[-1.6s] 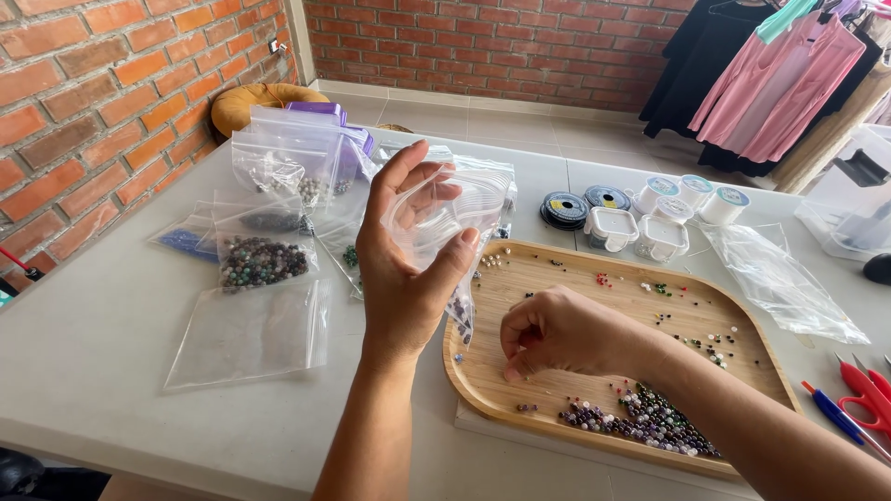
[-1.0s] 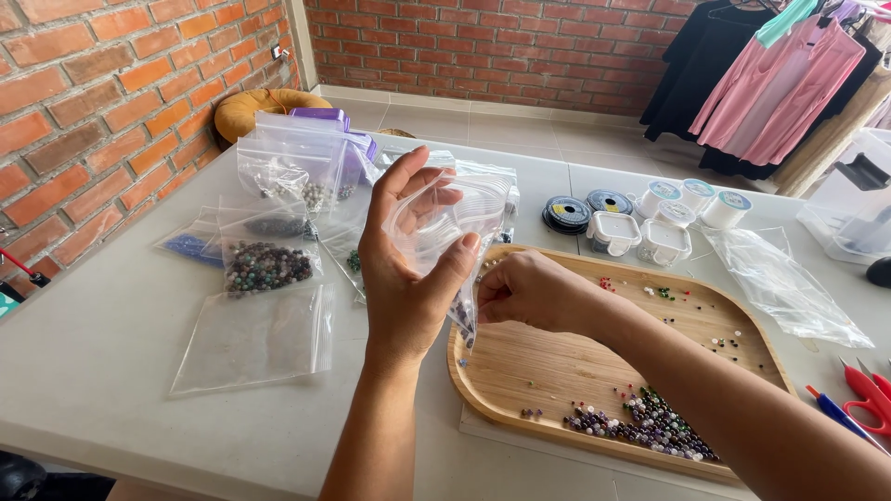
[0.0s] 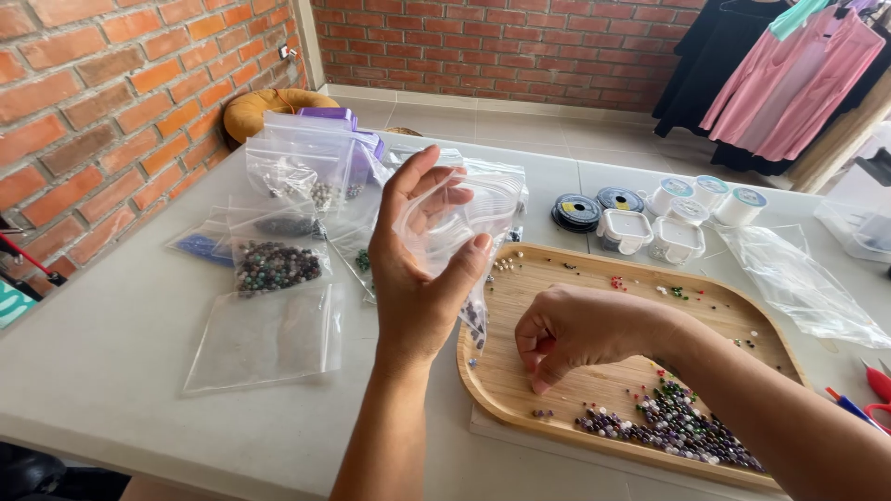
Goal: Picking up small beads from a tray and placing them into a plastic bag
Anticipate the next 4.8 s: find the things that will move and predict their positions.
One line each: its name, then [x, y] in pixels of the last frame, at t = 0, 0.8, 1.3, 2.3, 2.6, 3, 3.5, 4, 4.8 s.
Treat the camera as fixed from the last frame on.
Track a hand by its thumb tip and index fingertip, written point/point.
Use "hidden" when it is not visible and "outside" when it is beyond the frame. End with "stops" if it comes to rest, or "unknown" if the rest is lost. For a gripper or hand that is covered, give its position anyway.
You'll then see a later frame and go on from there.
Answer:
small clear zip bag with a few purple beads: [459, 239] [459, 240] [460, 239] [461, 239] [460, 240] [521, 263] [567, 280] [565, 280] [604, 312]
left hand: [480, 239]/[435, 155] [479, 238]/[437, 154] [481, 236]/[436, 155] [481, 238]/[436, 155] [479, 239]/[436, 155] [543, 273]/[513, 176] [586, 304]/[559, 194] [589, 310]/[538, 183] [596, 350]/[616, 234]
right hand: [535, 395]/[545, 376] [519, 373]/[521, 373] [507, 367]/[514, 360] [487, 346]/[511, 331] [487, 324]/[515, 312] [530, 416]/[516, 417] [544, 418]/[566, 438] [577, 405]/[570, 414] [649, 399]/[648, 392]

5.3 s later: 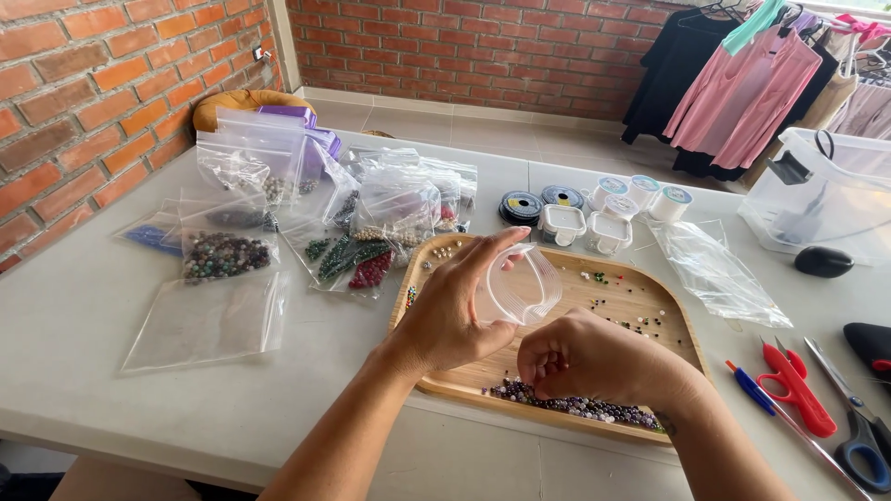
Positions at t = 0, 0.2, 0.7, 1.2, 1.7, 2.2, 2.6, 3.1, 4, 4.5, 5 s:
small clear zip bag with a few purple beads: [519, 288] [520, 290] [516, 288] [486, 268] [475, 259] [492, 274] [484, 259] [496, 272] [520, 296] [515, 286] [517, 288]
left hand: [510, 323]/[528, 224] [509, 327]/[528, 236] [510, 326]/[523, 234] [504, 308]/[470, 186] [501, 292]/[445, 171] [512, 304]/[516, 215] [496, 289]/[493, 204] [503, 303]/[510, 219] [523, 336]/[543, 246] [519, 322]/[532, 240] [519, 323]/[533, 240]
right hand: [533, 393]/[531, 388] [544, 382]/[535, 389] [553, 318]/[565, 311] [467, 381]/[474, 391] [471, 372]/[458, 375] [518, 262]/[500, 253] [519, 372]/[533, 373] [530, 374]/[533, 384] [563, 305]/[567, 314] [546, 386]/[537, 396] [561, 386]/[545, 395]

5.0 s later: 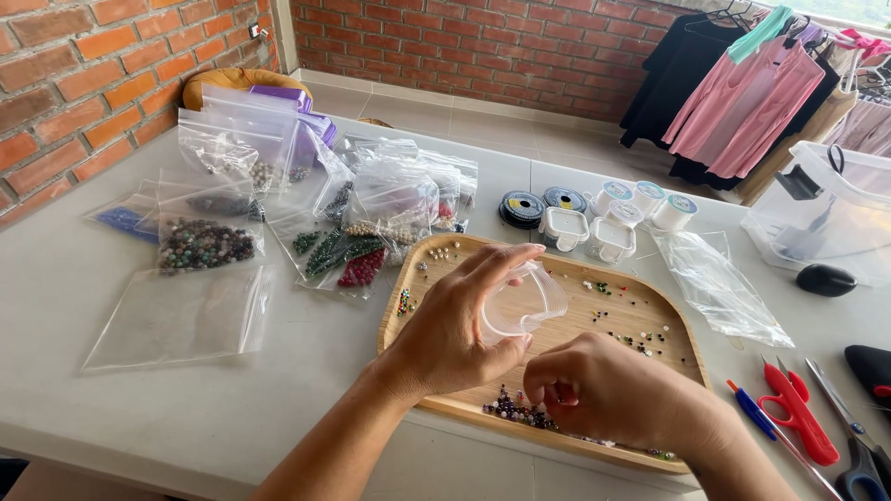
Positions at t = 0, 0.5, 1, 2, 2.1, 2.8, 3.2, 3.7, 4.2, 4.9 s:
small clear zip bag with a few purple beads: [521, 302] [519, 301] [519, 301] [528, 315] [529, 319] [521, 306] [524, 312] [515, 300] [513, 296] [507, 289]
left hand: [521, 339]/[540, 251] [519, 338]/[541, 251] [519, 340]/[540, 253] [531, 359]/[553, 268] [530, 364]/[557, 270] [522, 345]/[545, 255] [524, 355]/[550, 260] [518, 339]/[537, 251] [513, 335]/[534, 249] [508, 335]/[530, 239]
right hand: [560, 405]/[542, 414] [553, 396]/[542, 398] [521, 402]/[519, 403] [602, 333]/[603, 323] [568, 324]/[572, 317] [543, 399]/[545, 412] [596, 338]/[608, 350] [565, 369]/[571, 377] [522, 396]/[532, 404] [552, 272]/[551, 276]

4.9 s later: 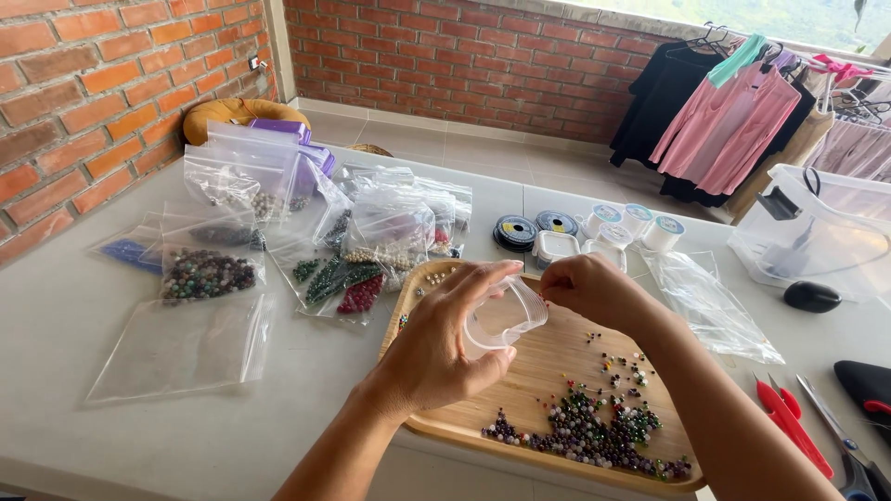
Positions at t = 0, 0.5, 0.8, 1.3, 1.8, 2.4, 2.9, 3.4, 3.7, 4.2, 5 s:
small clear zip bag with a few purple beads: [503, 315] [503, 316] [504, 318] [503, 316] [502, 314] [501, 312] [500, 313] [493, 307] [478, 294] [470, 292] [470, 292]
left hand: [504, 359]/[523, 266] [505, 359]/[521, 266] [504, 362]/[522, 270] [501, 361]/[519, 269] [502, 360]/[518, 267] [504, 352]/[518, 266] [504, 353]/[517, 267] [500, 348]/[512, 257] [487, 334]/[494, 245] [480, 333]/[484, 237] [480, 332]/[484, 236]
right hand: [547, 296]/[546, 299] [567, 373]/[557, 383] [561, 397]/[553, 401] [553, 398]/[549, 403] [562, 304]/[567, 305] [569, 348]/[576, 359] [559, 403]/[559, 408] [559, 398]/[562, 403] [561, 403]/[561, 411] [571, 308]/[571, 314] [544, 392]/[544, 392]

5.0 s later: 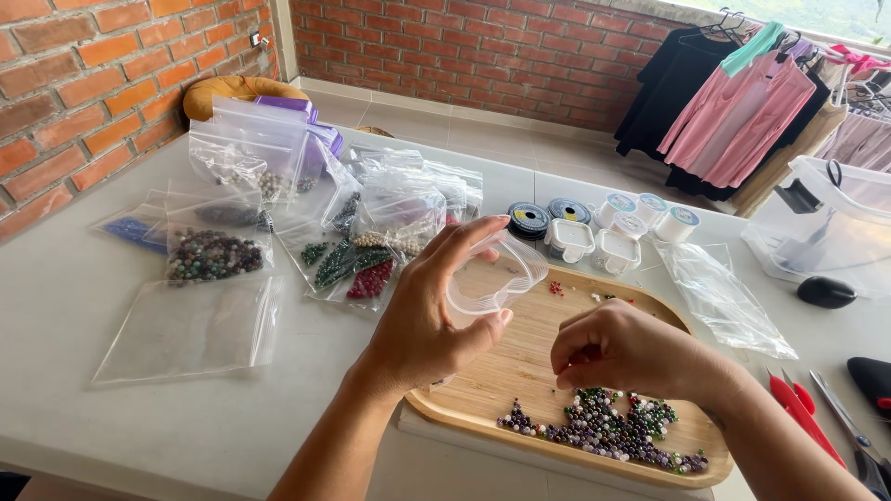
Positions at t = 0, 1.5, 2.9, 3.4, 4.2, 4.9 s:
small clear zip bag with a few purple beads: [491, 278] [495, 283] [437, 262] [432, 258] [375, 238] [382, 243]
left hand: [501, 319]/[507, 220] [504, 322]/[514, 228] [450, 276]/[437, 184] [446, 271]/[429, 183] [394, 247]/[357, 162] [405, 255]/[372, 166]
right hand: [559, 381]/[558, 381] [523, 390]/[516, 389] [538, 392]/[516, 396] [542, 447]/[510, 403] [442, 373]/[421, 317] [548, 406]/[503, 412]

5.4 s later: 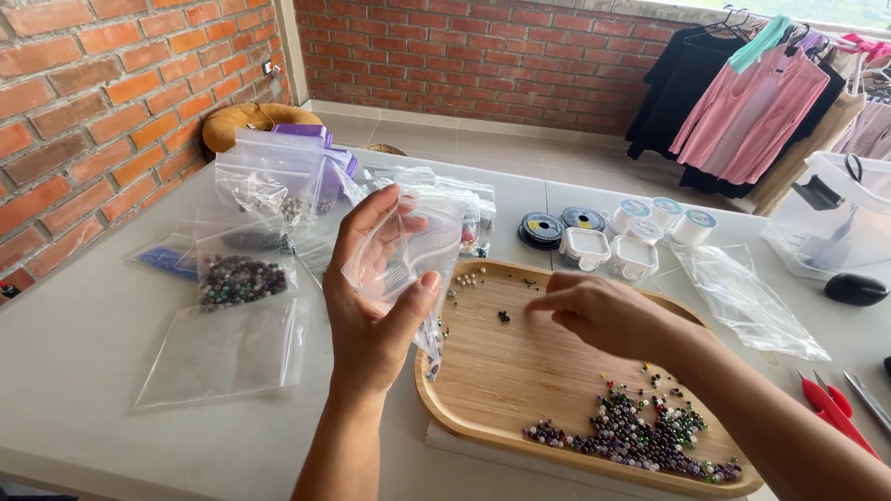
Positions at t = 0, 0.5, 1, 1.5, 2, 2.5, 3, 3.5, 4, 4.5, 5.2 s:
small clear zip bag with a few purple beads: [408, 260] [424, 261] [505, 290] [545, 315] [554, 326] [561, 335] [548, 323] [564, 337] [565, 338] [559, 332] [529, 301]
left hand: [429, 276]/[398, 195] [442, 281]/[413, 197] [516, 326]/[508, 235] [548, 355]/[557, 268] [546, 368]/[563, 276] [569, 383]/[571, 285] [557, 352]/[559, 272] [569, 377]/[579, 286] [565, 379]/[576, 288] [566, 379]/[569, 282] [540, 335]/[531, 253]
right hand: [550, 313]/[522, 309] [542, 279]/[533, 278] [567, 431]/[511, 431] [565, 423]/[539, 396] [600, 399]/[576, 357] [628, 396]/[630, 401] [574, 431]/[588, 443] [574, 439]/[579, 437] [567, 442]/[576, 446] [560, 439]/[564, 439] [496, 443]/[477, 430]

